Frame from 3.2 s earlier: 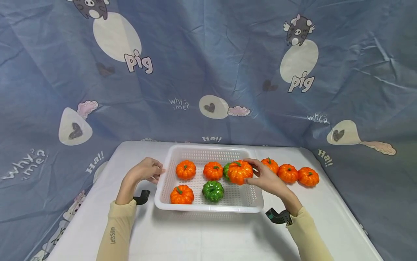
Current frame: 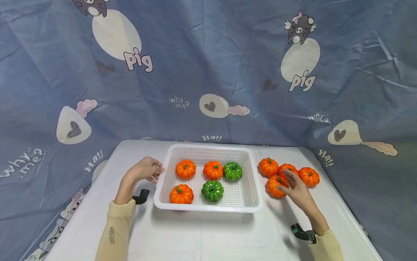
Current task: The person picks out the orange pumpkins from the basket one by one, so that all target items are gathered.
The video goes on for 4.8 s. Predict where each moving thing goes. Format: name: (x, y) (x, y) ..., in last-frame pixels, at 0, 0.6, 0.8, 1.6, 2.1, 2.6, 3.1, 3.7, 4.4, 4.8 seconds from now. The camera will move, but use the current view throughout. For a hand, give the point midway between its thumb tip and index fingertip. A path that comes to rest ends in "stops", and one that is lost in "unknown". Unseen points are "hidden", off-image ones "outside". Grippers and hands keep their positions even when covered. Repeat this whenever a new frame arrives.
orange toy pumpkin: (213, 170) (213, 170) (213, 170) (213, 170) (213, 170) (211, 171) (211, 171) (214, 169) (227, 172) (243, 174)
right hand: (276, 177) (247, 163) (237, 160) (215, 162) (211, 165) (206, 169) (207, 169) (209, 166) (223, 169) (240, 171)

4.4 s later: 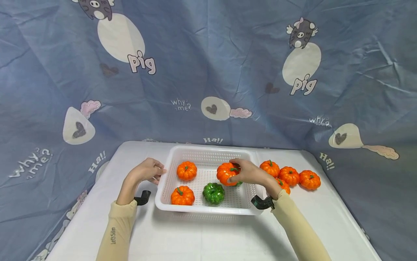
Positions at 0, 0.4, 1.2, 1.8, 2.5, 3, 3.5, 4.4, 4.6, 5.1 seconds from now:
orange toy pumpkin: (228, 174) (245, 176) (284, 188) (304, 192) (302, 196) stops
right hand: (224, 171) (241, 173) (282, 184) (301, 189) (299, 193) (298, 192) (299, 189) (257, 174) (242, 173) (215, 173)

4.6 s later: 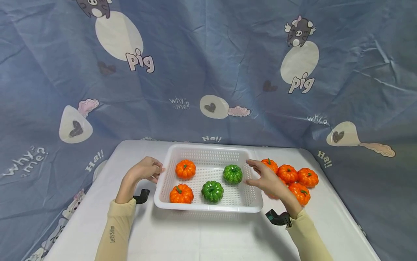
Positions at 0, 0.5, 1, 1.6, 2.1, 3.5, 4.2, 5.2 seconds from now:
orange toy pumpkin: (182, 194) (182, 194) (182, 194) (182, 194) (181, 195) (190, 185) (226, 176) (292, 180)
right hand: (241, 171) (214, 171) (193, 179) (182, 185) (180, 191) (187, 183) (224, 173) (290, 179)

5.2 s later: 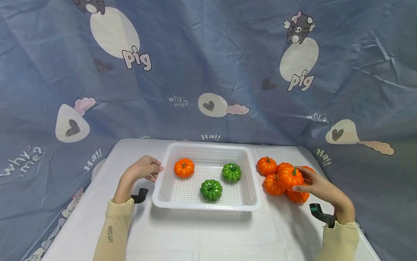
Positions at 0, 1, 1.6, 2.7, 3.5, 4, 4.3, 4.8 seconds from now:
orange toy pumpkin: (291, 178) (322, 189) (318, 193) stops
right hand: (288, 177) (321, 186) (315, 191) (311, 173) (267, 169) (236, 169) (213, 166) (192, 164)

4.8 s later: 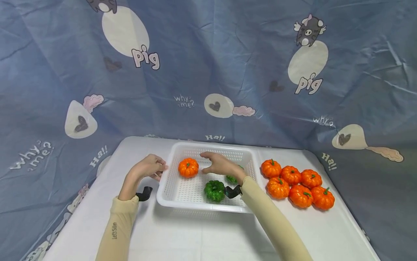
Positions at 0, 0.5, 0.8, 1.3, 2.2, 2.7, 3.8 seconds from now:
orange toy pumpkin: (188, 167) (188, 167) (187, 169) (190, 168) (207, 167) (227, 172) (288, 200)
right hand: (196, 164) (188, 166) (186, 167) (188, 167) (205, 165) (226, 170) (287, 198)

